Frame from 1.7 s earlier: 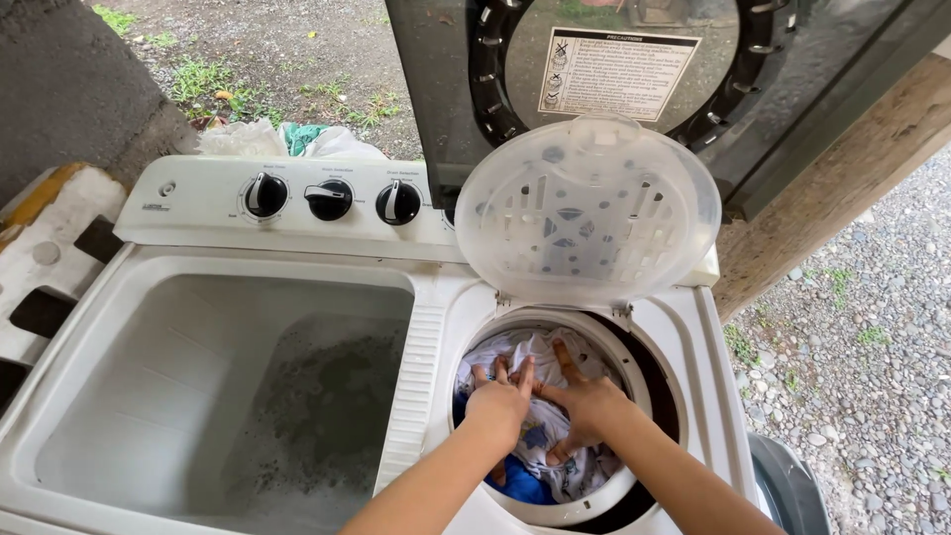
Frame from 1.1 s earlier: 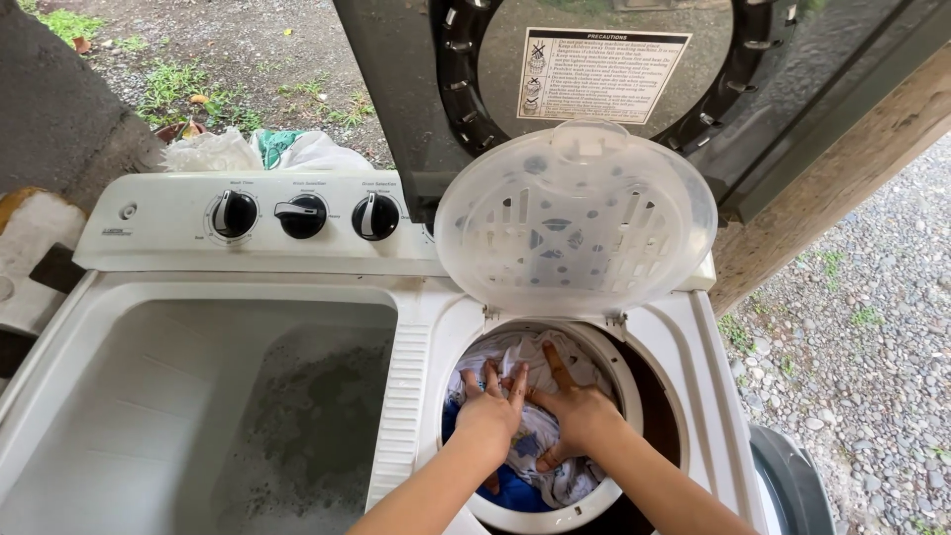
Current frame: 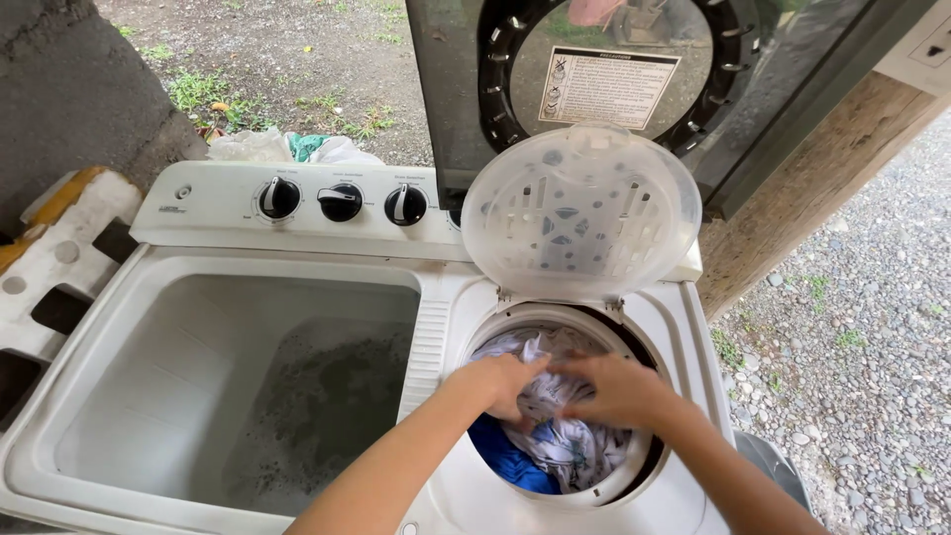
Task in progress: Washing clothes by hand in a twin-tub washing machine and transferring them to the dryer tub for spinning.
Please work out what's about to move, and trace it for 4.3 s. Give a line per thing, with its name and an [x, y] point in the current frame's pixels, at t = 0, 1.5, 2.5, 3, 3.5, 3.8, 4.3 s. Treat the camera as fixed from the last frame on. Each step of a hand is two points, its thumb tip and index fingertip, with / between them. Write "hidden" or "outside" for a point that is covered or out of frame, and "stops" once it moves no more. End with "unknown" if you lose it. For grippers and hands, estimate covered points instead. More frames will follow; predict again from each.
bundle of wet white and blue clothes: [547, 416] [565, 476] stops
white perforated plastic disc: [580, 221] [586, 231] [755, 428] [573, 412] [561, 413] [553, 414] [554, 423]
left hand: [526, 435]/[548, 352] [512, 268]/[474, 221] [517, 287]/[493, 220] [578, 413]/[539, 351] [570, 457]/[533, 350] [557, 459]/[534, 346] [523, 479]/[545, 352]
right hand: [561, 421]/[547, 365] [691, 187]/[658, 192] [871, 341]/[858, 271] [633, 364]/[617, 345] [618, 374]/[600, 344] [586, 393]/[578, 351] [600, 514]/[554, 387]

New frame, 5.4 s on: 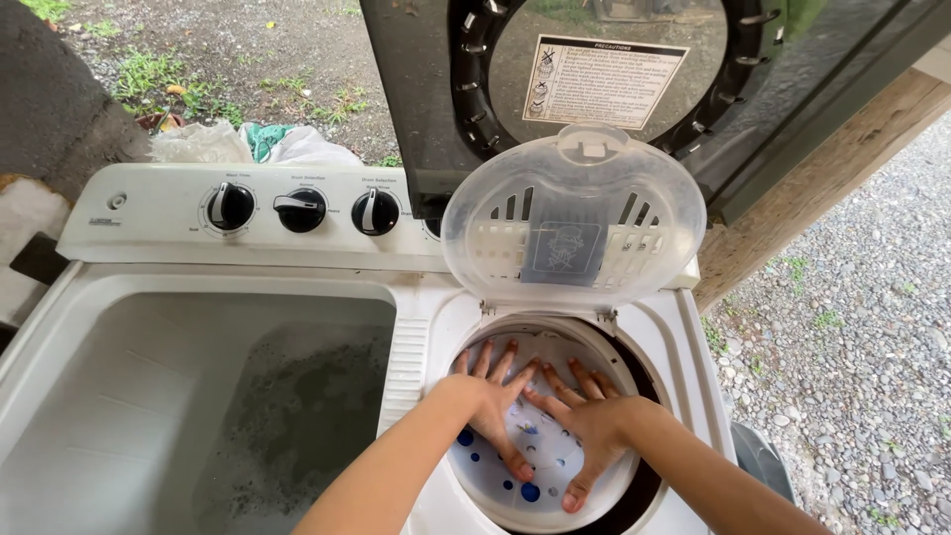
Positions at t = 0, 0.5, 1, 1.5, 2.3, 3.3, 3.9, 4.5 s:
white perforated plastic disc: [538, 428] [540, 432] [540, 413] [528, 390] [528, 400] [532, 414] stops
left hand: [514, 484]/[532, 362] [515, 485]/[537, 364] [471, 499]/[525, 408] [507, 445]/[511, 437] [487, 485]/[525, 422] [520, 494]/[520, 402] [512, 452]/[521, 387] [504, 470]/[529, 390]
right hand: [583, 515]/[529, 389] outside/[525, 406] [607, 467]/[543, 417] [557, 425]/[547, 420] [584, 464]/[532, 421] [542, 478]/[522, 424] [554, 485]/[518, 417] [575, 486]/[531, 421]

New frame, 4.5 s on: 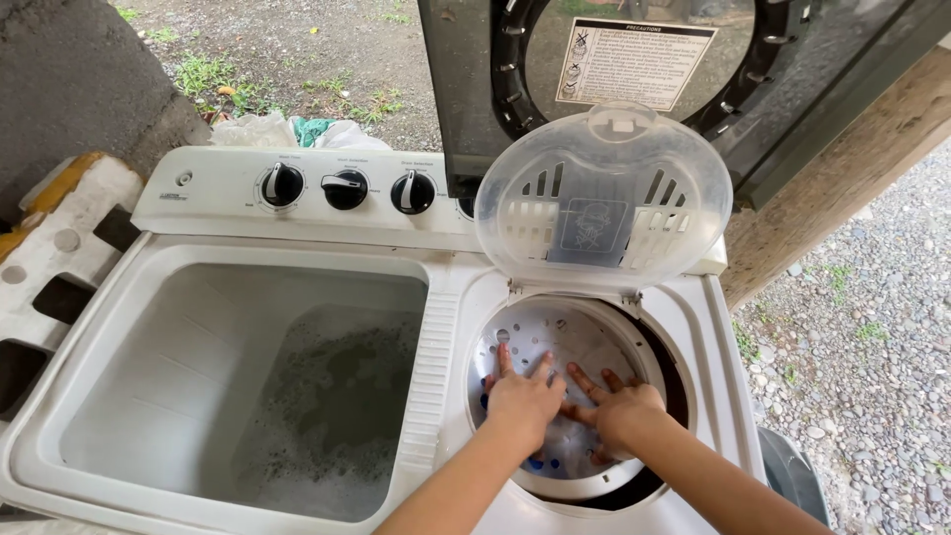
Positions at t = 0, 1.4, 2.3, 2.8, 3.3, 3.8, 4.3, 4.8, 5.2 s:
white perforated plastic disc: [554, 394] [552, 405] [558, 399] [560, 408] [563, 412] [574, 405] stops
translucent slotted inner lid: [603, 202] [603, 202] [603, 202] [603, 202] [603, 202] [603, 202] [603, 202] [613, 186] [608, 248]
left hand: [527, 450]/[554, 376] [510, 478]/[526, 388] [515, 404]/[529, 396] [517, 455]/[530, 366] [523, 470]/[536, 352] [515, 402]/[530, 371] [504, 206]/[478, 134] [532, 164]/[516, 120] [531, 240]/[521, 223]
right hand: [597, 468]/[555, 405] [558, 480]/[527, 357] [549, 472]/[555, 386] [558, 477]/[538, 371] [560, 477]/[550, 386] [576, 450]/[559, 384] [680, 259]/[753, 189] [679, 194]/[723, 140] [723, 255]/[720, 246]

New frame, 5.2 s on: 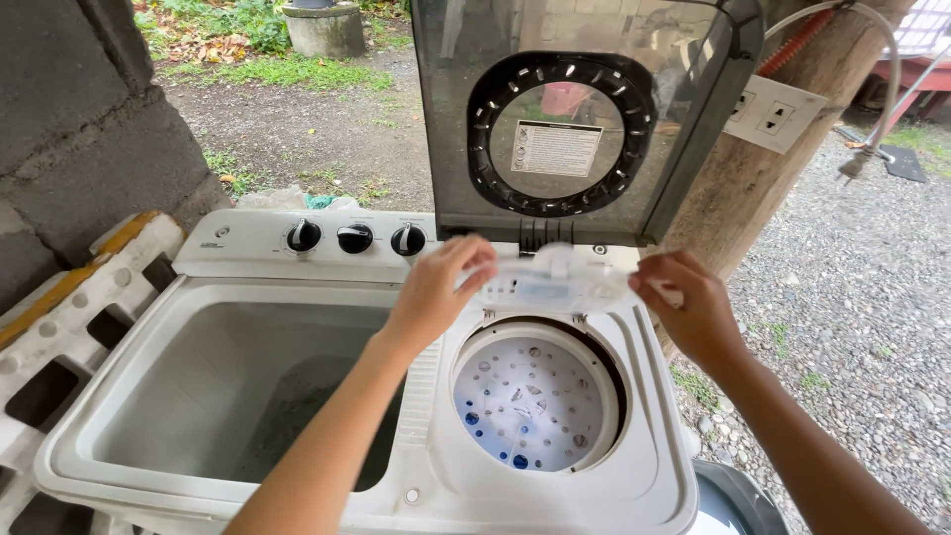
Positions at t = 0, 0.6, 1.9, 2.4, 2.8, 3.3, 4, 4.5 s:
translucent slotted inner lid: [556, 282] [541, 383] [544, 397] [544, 397] [544, 397] [544, 397] hidden hidden
dark tinted spin dryer lid: [572, 116] [572, 116] [572, 116] [571, 116] [576, 116] [579, 143] [556, 373] [548, 400]
left hand: [497, 270]/[489, 260] [476, 422]/[490, 429] [475, 313]/[456, 279] [467, 205]/[431, 173] [462, 203]/[434, 161] [446, 219]/[438, 187] [406, 309]/[425, 316] [429, 352]/[423, 339]
right hand: [637, 284]/[636, 279] [567, 465]/[568, 436] [582, 350]/[599, 313] [641, 226]/[712, 199] [643, 226]/[703, 176] [704, 225]/[708, 208] [691, 329]/[670, 328] [676, 356]/[686, 338]

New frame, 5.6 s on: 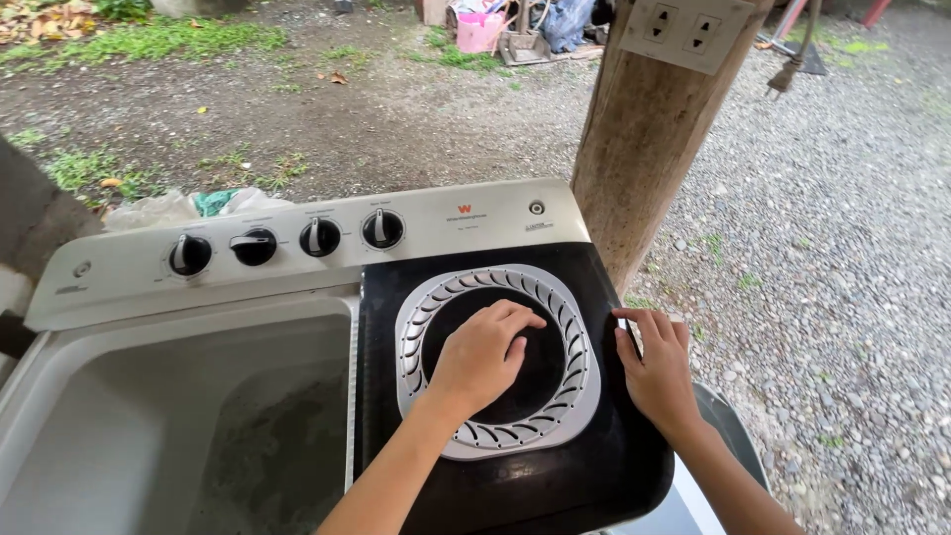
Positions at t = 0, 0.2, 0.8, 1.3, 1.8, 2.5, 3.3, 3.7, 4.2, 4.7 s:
white power cord with plug: [783, 77] [783, 77] [783, 77] [783, 77] [748, 111] [807, 40] outside [697, 40] [752, 100] [717, 84]
left hand: [522, 342]/[537, 328] [539, 336]/[557, 321] [581, 225]/[594, 191] [617, 85]/[598, 6] [639, 39]/outside [658, 9]/outside outside [669, 52]/[666, 60] [683, 135]/[677, 177] [654, 19]/[580, 28]
right hand: [620, 333]/[619, 315] [624, 334]/[622, 317] [710, 207]/[714, 190] [770, 36]/outside outside outside outside [698, 35]/[707, 4] [751, 104]/[745, 108] [751, 88]/[731, 100]

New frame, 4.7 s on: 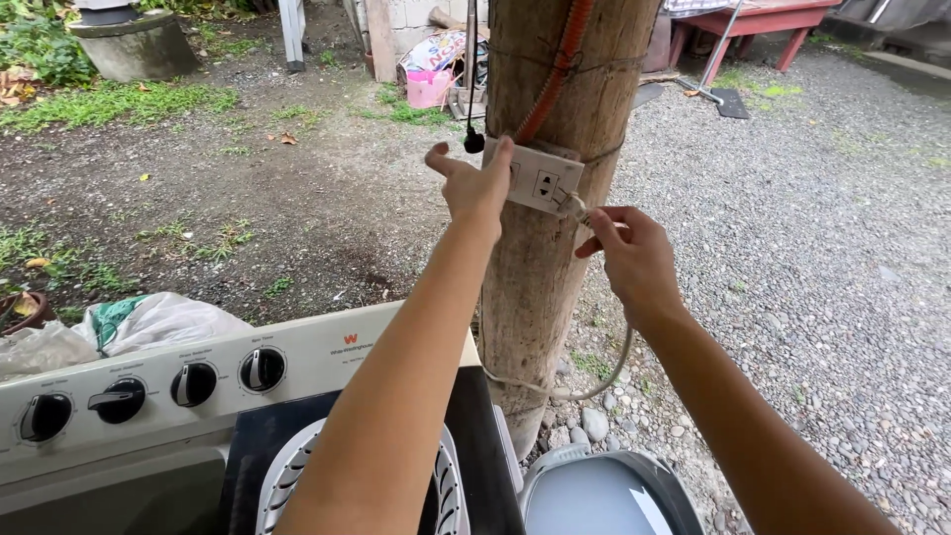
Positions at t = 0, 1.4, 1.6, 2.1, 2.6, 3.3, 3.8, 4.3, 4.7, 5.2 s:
white power cord with plug: [574, 207] [549, 194] [554, 194] [561, 188] [566, 185] [572, 177] [558, 181] [558, 181] hidden hidden
left hand: [507, 145]/[443, 147] [516, 134]/[502, 191] [524, 133]/[505, 188] [530, 132]/[506, 191] [536, 133]/[499, 198] [520, 197]/[488, 200] [372, 398]/[361, 372] [321, 471]/[304, 437] stops
right hand: [601, 215]/[590, 220] [539, 197]/[561, 235] [543, 199]/[558, 237] [549, 188]/[567, 222] [559, 185]/[572, 223] [560, 179]/[570, 221] [431, 309]/[447, 296] [302, 369]/[267, 343] [288, 363]/[258, 342] [275, 366]/[263, 352]

